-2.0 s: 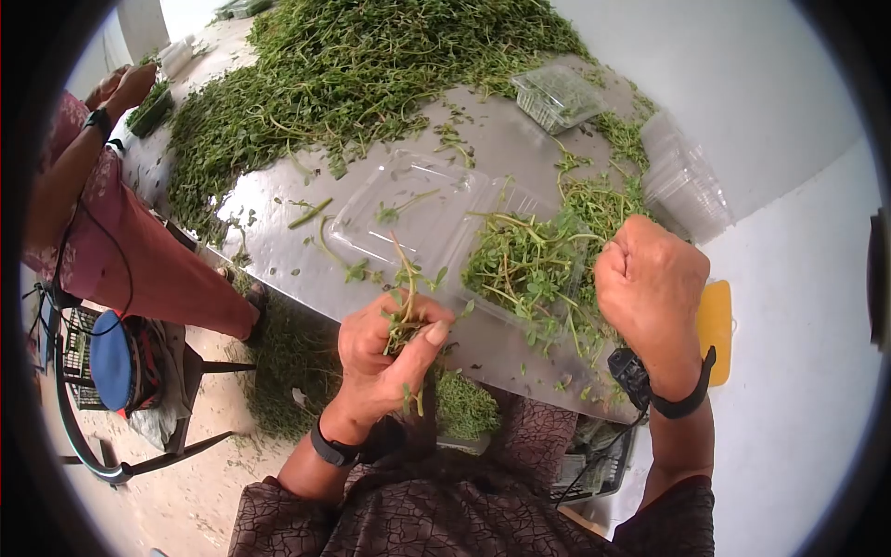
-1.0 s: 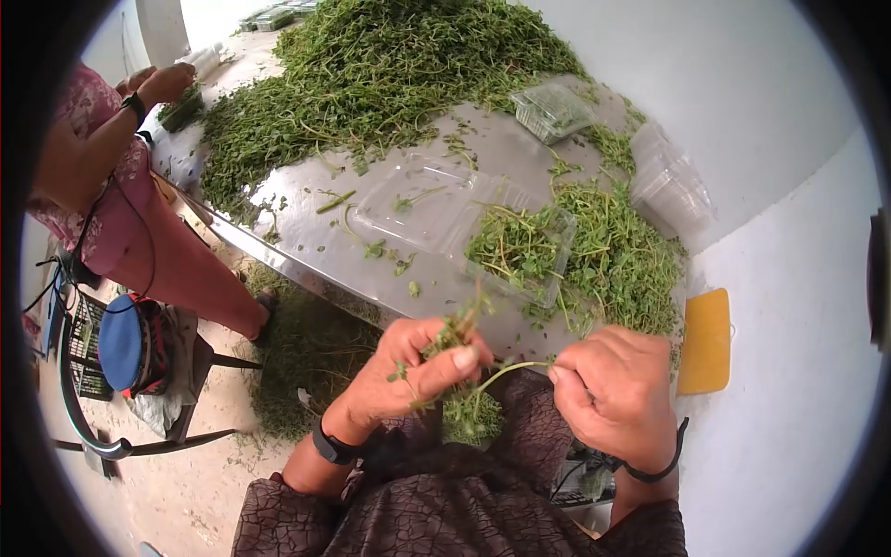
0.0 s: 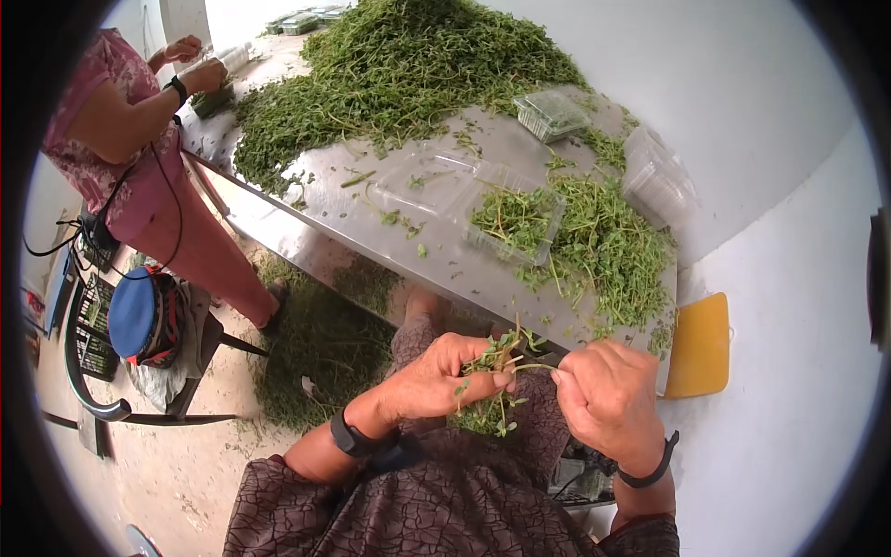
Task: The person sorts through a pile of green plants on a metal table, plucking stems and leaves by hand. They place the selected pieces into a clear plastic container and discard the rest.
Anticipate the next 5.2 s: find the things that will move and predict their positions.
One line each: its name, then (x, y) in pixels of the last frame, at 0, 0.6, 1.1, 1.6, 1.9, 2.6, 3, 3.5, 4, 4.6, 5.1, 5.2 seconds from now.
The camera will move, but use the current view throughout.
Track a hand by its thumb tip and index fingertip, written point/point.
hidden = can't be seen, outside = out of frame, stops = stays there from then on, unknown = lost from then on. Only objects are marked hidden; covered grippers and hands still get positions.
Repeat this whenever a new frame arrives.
bunch of leafy green sprigs: (494, 362) (438, 287) (425, 274) (416, 271) (415, 270) (413, 270) (444, 308) (424, 304) (430, 290) (444, 292) (472, 334) (476, 342)
left hand: (502, 383)/(507, 390) (459, 294)/(463, 307) (446, 279)/(452, 295) (436, 277)/(443, 293) (434, 276)/(440, 292) (436, 271)/(445, 281) (471, 317)/(476, 315) (450, 312)/(461, 315) (454, 297)/(463, 307) (465, 299)/(474, 303) (492, 355)/(492, 362) (497, 361)/(495, 371)
right hand: (564, 376)/(577, 375) (602, 337)/(608, 339) (553, 213)/(568, 227) (507, 190)/(502, 164) (503, 201)/(503, 193) (465, 293)/(470, 242) (483, 339)/(482, 302) (552, 299)/(546, 288) (545, 168)/(541, 153) (520, 239)/(520, 212) (495, 335)/(489, 319) (506, 336)/(501, 325)

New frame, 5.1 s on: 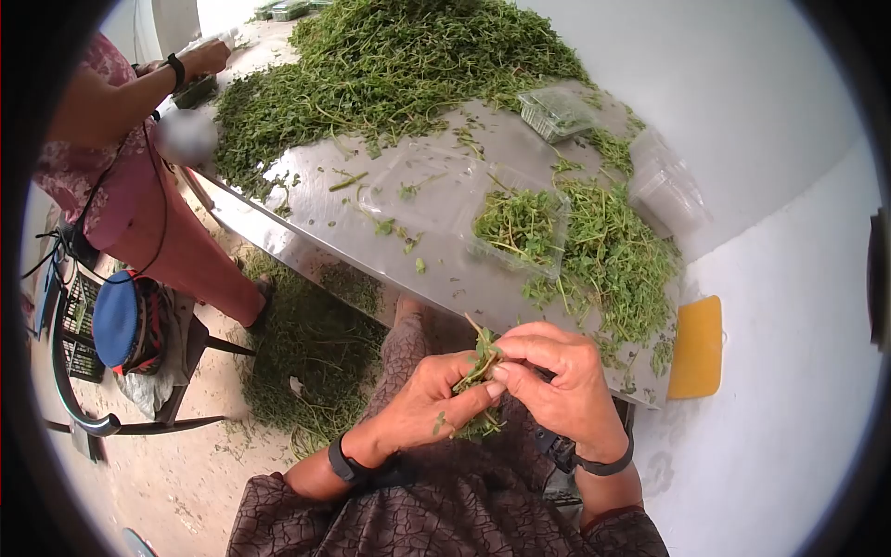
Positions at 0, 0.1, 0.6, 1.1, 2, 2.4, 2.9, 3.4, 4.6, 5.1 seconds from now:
bunch of leafy green sprigs: (477, 365) (482, 375) (485, 400) (470, 372) (489, 397) (499, 410) (479, 398) (462, 364) (501, 419) (495, 405)
thin pale plant stem: hidden hidden (532, 391) (600, 282) hidden hidden hidden hidden hidden hidden
short green plant stem: hidden hidden hidden hidden (507, 358) (543, 373) (614, 318) (565, 221) hidden hidden
left hand: (499, 387)/(498, 392) (504, 394)/(501, 403) (511, 415)/(514, 424) (495, 390)/(501, 402) (514, 412)/(511, 416) (516, 429)/(513, 432) (502, 410)/(505, 418) (484, 373)/(489, 383) (522, 423)/(527, 435) (510, 414)/(532, 403)
right hand: (503, 367)/(497, 351) (516, 370)/(511, 359) (568, 368)/(557, 368) (645, 269)/(632, 269) (505, 379)/(499, 371) (539, 381)/(528, 381) (613, 324)/(596, 329) (574, 224)/(564, 226) (537, 409)/(532, 402) (560, 389)/(554, 380)

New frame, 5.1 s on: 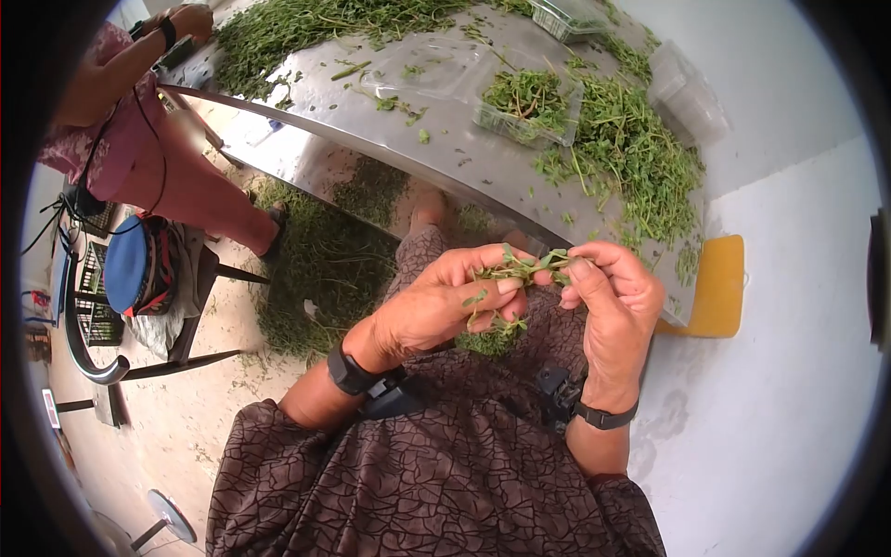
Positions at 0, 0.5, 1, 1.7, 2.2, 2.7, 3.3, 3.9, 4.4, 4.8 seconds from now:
bunch of leafy green sprigs: (504, 276) (509, 280) (492, 259) (478, 229) (481, 228) (483, 226) (482, 225) (479, 225) (377, 163) (438, 222)
small leafy green sprig: (553, 263) (567, 253) (580, 164) hidden hidden hidden hidden hidden hidden hidden
thin-stemmed green sprig: hidden hidden hidden hidden hidden hidden hidden (548, 81) (573, 46) (512, 181)
left hand: (522, 282)/(548, 277) (512, 283)/(534, 275) (486, 244)/(506, 248) (464, 220)/(483, 219) (467, 216)/(485, 218) (467, 216)/(488, 216) (469, 212)/(489, 213) (466, 214)/(481, 220) (406, 152)/(423, 165) (489, 209)/(508, 194)
right hand: (579, 259)/(572, 251) (606, 247)/(600, 240) (624, 168)/(617, 162) (570, 93)/(571, 73) (511, 122)/(518, 105) (532, 104)/(536, 79) (568, 63)/(560, 37) (538, 60)/(541, 66) (586, 14)/(578, 26) (521, 129)/(517, 146)

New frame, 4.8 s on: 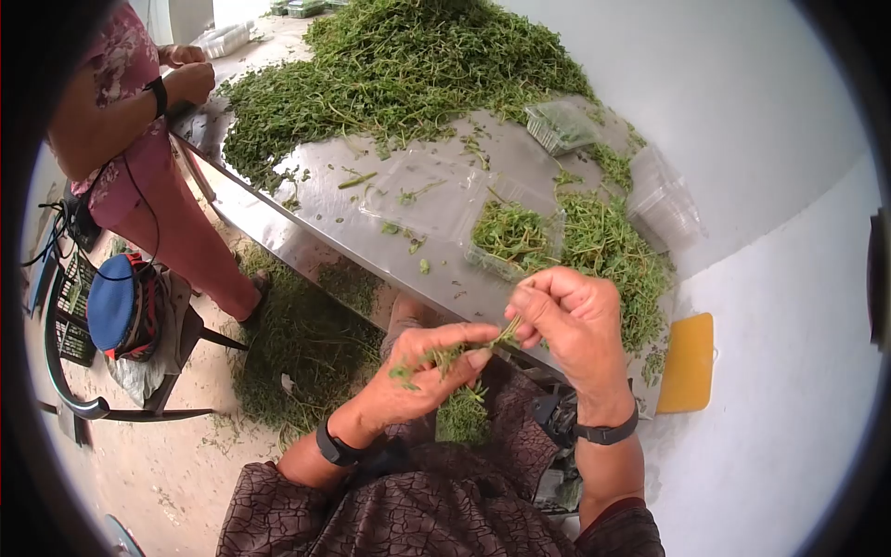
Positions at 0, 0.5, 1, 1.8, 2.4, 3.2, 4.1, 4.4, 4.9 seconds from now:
bunch of leafy green sprigs: (440, 359) (436, 343) (407, 317) (403, 314) (446, 341) (484, 442) (499, 456) (515, 442) (502, 426)
thin-stemmed green sprig: (507, 334) (491, 337) (532, 223) hidden hidden hidden hidden hidden hidden
left hand: (485, 353)/(500, 335) (475, 337)/(479, 348) (445, 316)/(458, 335) (436, 309)/(447, 326) (465, 374)/(467, 385) (485, 448)/(484, 453) (505, 448)/(494, 450) (523, 437)/(511, 443) (504, 398)/(510, 413)
right hand: (519, 291)/(513, 301) (502, 330)/(514, 323) (560, 192)/(563, 196) (503, 242)/(491, 225) (457, 394)/(446, 366) (513, 449)/(507, 437) (522, 454)/(519, 448) (540, 435)/(538, 429) (548, 404)/(537, 394)

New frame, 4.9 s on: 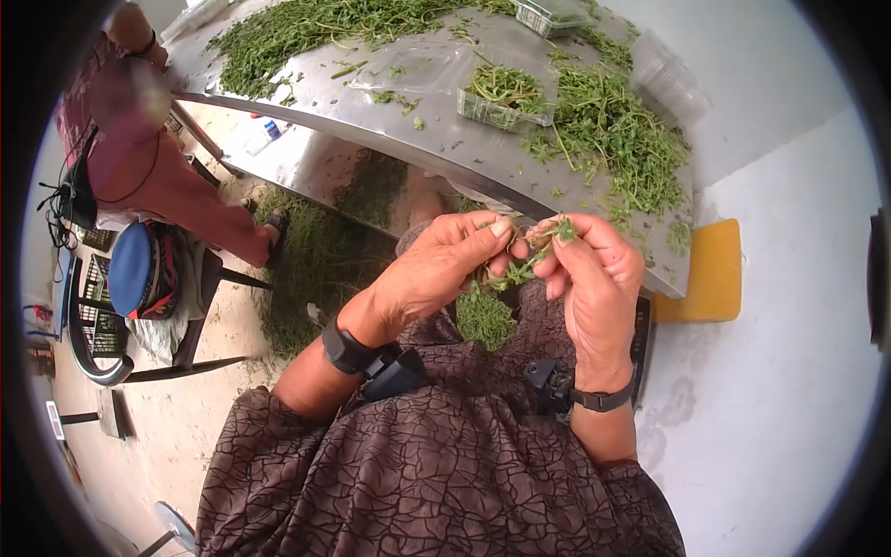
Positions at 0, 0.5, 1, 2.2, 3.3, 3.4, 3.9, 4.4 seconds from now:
bunch of leafy green sprigs: (512, 265) (474, 227) (431, 51) hidden (502, 19) (511, 28) (526, 47) (528, 45)
left hand: (509, 229)/(521, 254) (473, 230)/(474, 243) (447, 53)/(441, 55) unknown
right hand: (560, 232)/(546, 222) (530, 240)/(513, 240) (464, 244)/(463, 243) (480, 264)/(480, 268) (463, 245)/(456, 244) (461, 247)/(454, 246) (463, 247)/(455, 243) (469, 248)/(462, 242)

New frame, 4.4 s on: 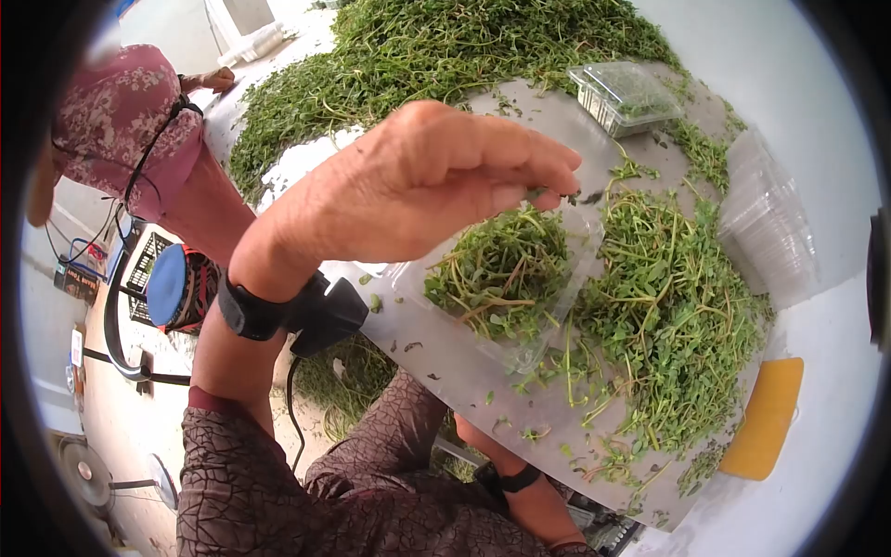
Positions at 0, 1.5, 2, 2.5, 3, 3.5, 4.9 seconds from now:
left hand: (506, 186)/(556, 177) (476, 202)/(469, 203) (460, 191)/(486, 186) unknown
right hand: (457, 407)/(454, 396) (469, 409)/(467, 392) (482, 400)/(483, 382) (470, 413)/(478, 418) (451, 443)/(458, 446) (429, 515)/(434, 510) (670, 308)/(656, 270)

